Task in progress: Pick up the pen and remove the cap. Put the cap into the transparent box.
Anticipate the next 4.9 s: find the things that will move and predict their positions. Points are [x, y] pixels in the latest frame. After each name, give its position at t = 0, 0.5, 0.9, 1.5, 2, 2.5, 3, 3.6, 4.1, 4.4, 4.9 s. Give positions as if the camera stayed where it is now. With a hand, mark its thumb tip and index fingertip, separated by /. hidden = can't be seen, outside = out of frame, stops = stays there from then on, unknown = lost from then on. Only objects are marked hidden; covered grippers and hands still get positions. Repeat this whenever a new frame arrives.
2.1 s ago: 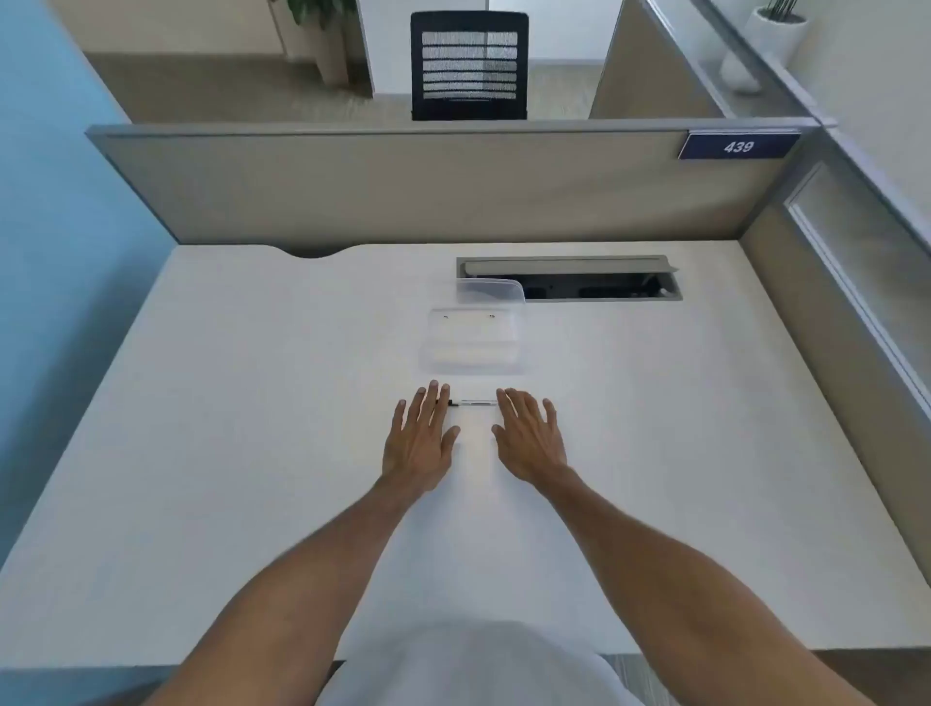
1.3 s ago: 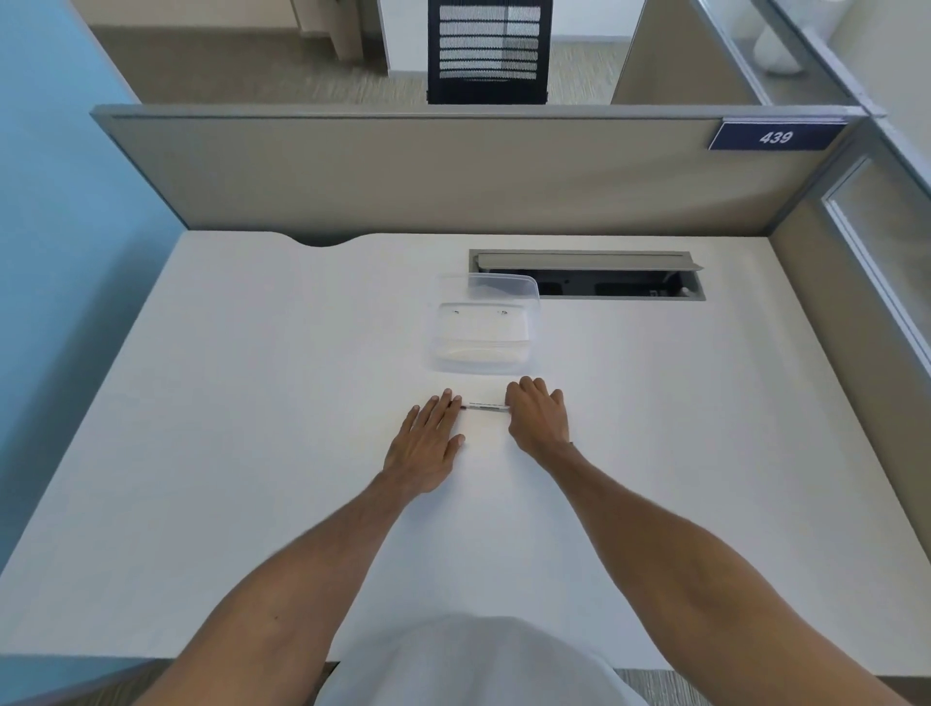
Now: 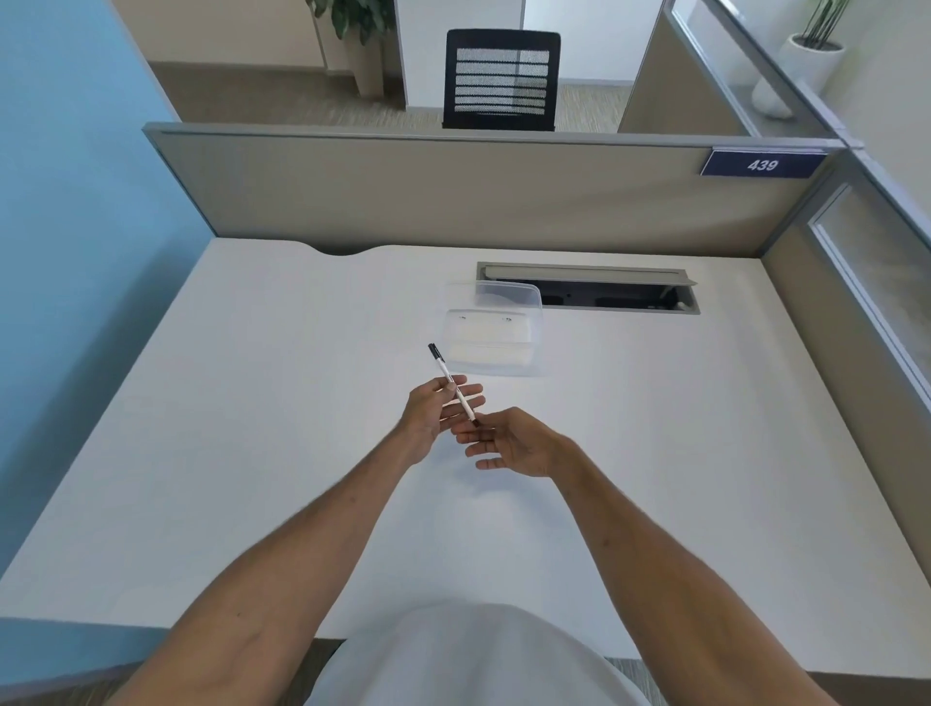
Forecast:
white pen with black end: [454, 384] [450, 375] [448, 379] [451, 380] [461, 384] [455, 381] [446, 382] [438, 394] [432, 397] [432, 396] [449, 387]
short black pen cap: [477, 422] hidden hidden hidden [483, 423] [481, 418] [480, 413] [509, 411] [526, 403] [527, 402] hidden
left hand: [455, 389]/[466, 391] [454, 390]/[466, 385] [459, 390]/[464, 389] [454, 394]/[462, 388] [462, 393]/[473, 395] [464, 392]/[470, 384] [451, 382]/[464, 384] [441, 396]/[445, 391] [432, 400]/[437, 396] [435, 400]/[439, 398] [455, 399]/[454, 397]
right hand: [479, 424]/[460, 436] [475, 414]/[464, 429] [476, 415]/[472, 437] [477, 413]/[472, 433] [486, 421]/[466, 437] [482, 413]/[476, 438] [491, 421]/[484, 430] [519, 417]/[517, 414] [540, 407]/[543, 408] [542, 405]/[543, 406] [531, 412]/[526, 413]

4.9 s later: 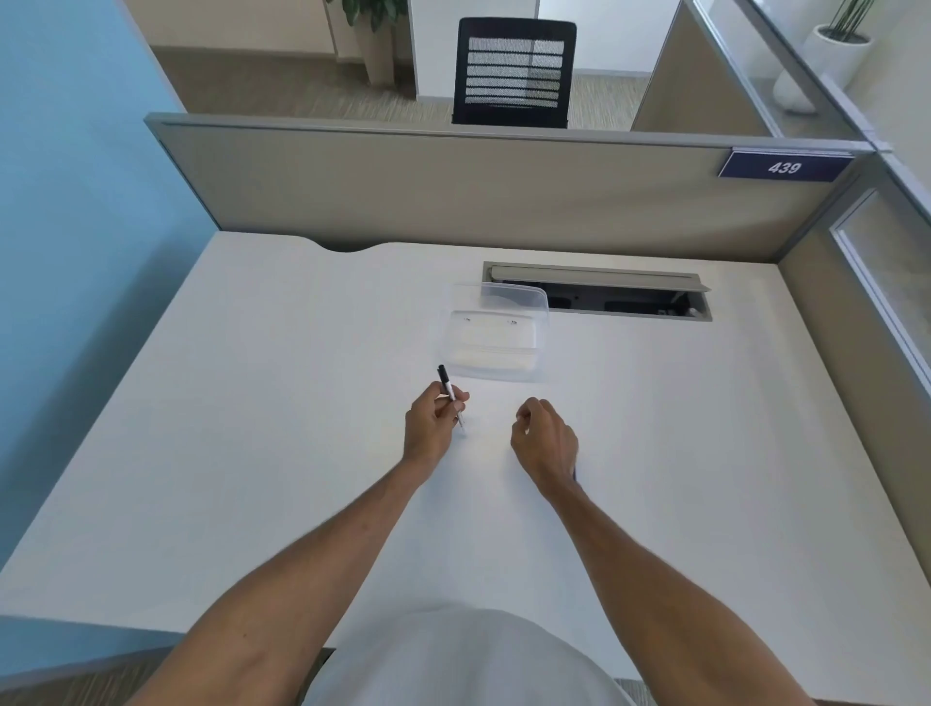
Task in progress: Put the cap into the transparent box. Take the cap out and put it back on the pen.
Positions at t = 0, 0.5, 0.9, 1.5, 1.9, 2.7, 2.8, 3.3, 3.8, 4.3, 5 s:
white pen with black end: [451, 395] [459, 406] [432, 378] [396, 395] [395, 403] [408, 389] [405, 385] [423, 395] [441, 409] [474, 433] [448, 419]
thin dark pen refill: hidden hidden [461, 429] [458, 435] [453, 429] [481, 314] [479, 316] [449, 331] stops
thin dark pen refill: [570, 468] [570, 468] [570, 468] [570, 468] [570, 468] [570, 468] [570, 468] [570, 468] [570, 468] [581, 475] [525, 441]
left hand: [457, 407]/[455, 403] [457, 419]/[463, 421] [437, 390]/[441, 389] [399, 400]/[407, 394] [395, 406]/[405, 402] [411, 391]/[421, 383] [408, 388]/[418, 381] [424, 402]/[431, 399] [442, 415]/[448, 408] [480, 435]/[485, 428] [450, 421]/[459, 411]
right hand: [534, 422]/[529, 421] [541, 427]/[533, 426] [536, 425]/[528, 425] [483, 423]/[478, 427] [469, 427]/[471, 427] [494, 315]/[486, 316] [489, 313]/[488, 314] [512, 301]/[508, 316] [574, 413]/[572, 422] [579, 472]/[595, 474] [542, 441]/[541, 441]

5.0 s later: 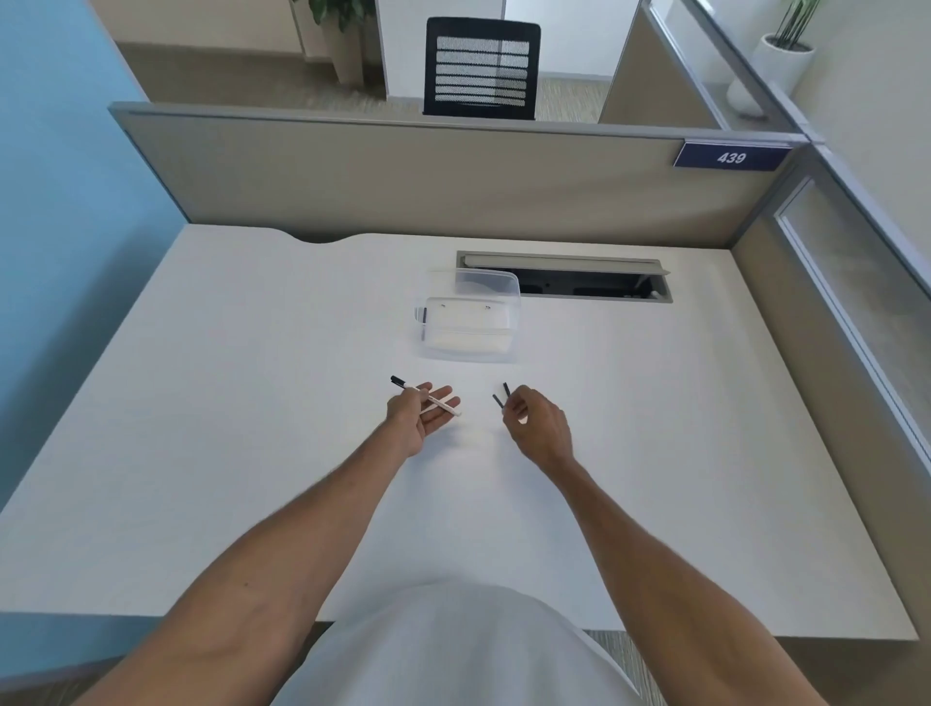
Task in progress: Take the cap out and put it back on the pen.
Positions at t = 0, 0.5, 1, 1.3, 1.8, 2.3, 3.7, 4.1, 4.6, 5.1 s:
white pen with black end: [426, 396] [423, 389] [423, 391] [427, 389] [429, 378] stops
short black pen cap: [506, 390] hidden hidden hidden hidden hidden [466, 391] stops
thin dark pen refill: [499, 403] [460, 404] [462, 407] [470, 394] [459, 377] hidden hidden hidden hidden hidden
left hand: [428, 398]/[437, 388] [424, 389]/[431, 383] [427, 393]/[432, 386] [428, 389]/[431, 382] [432, 378]/[432, 373] [424, 373]/[423, 366] [417, 378]/[422, 377] [419, 380]/[423, 379] [421, 379]/[425, 378] [427, 373]/[432, 370]
right hand: [516, 412]/[515, 413] [479, 412]/[480, 413] [473, 406]/[475, 407] [463, 396]/[460, 389] [468, 378]/[465, 379] [484, 354]/[482, 369] [479, 398]/[480, 402] [473, 396]/[475, 401] [475, 394]/[477, 396] [468, 396]/[473, 384]

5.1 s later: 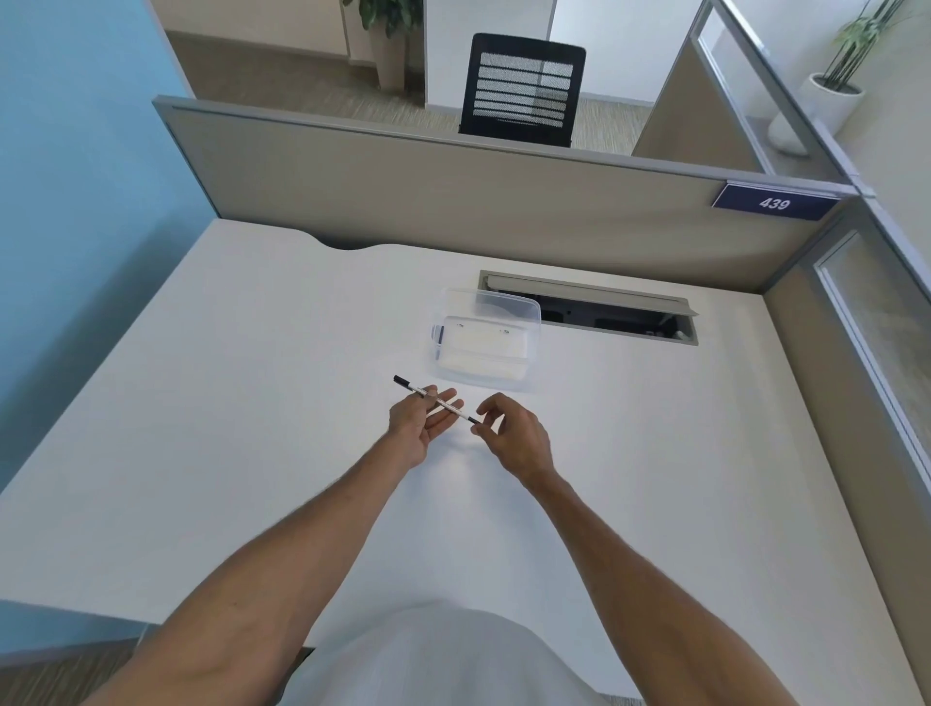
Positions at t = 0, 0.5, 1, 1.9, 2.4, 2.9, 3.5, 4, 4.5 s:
white pen with black end: [435, 399] [445, 400] [501, 408] [544, 430] [551, 432] [536, 425] [485, 428] [487, 421] [483, 420]
short black pen cap: [474, 421] [509, 409] [542, 398] [578, 412] [576, 412] [574, 412] hidden hidden hidden
left hand: [438, 398]/[443, 395] [450, 402]/[454, 399] [464, 422]/[466, 422] [509, 461]/[513, 457] [514, 462]/[519, 462] [501, 448]/[504, 449] [451, 427]/[451, 424] [448, 411]/[449, 409] [441, 411]/[446, 394]
right hand: [478, 427]/[484, 415] [480, 423]/[484, 418] [533, 402]/[527, 409] [576, 402]/[569, 434] [574, 411]/[578, 433] [569, 401]/[545, 407] [527, 435]/[519, 427] [525, 425]/[516, 419] [528, 425]/[518, 410]

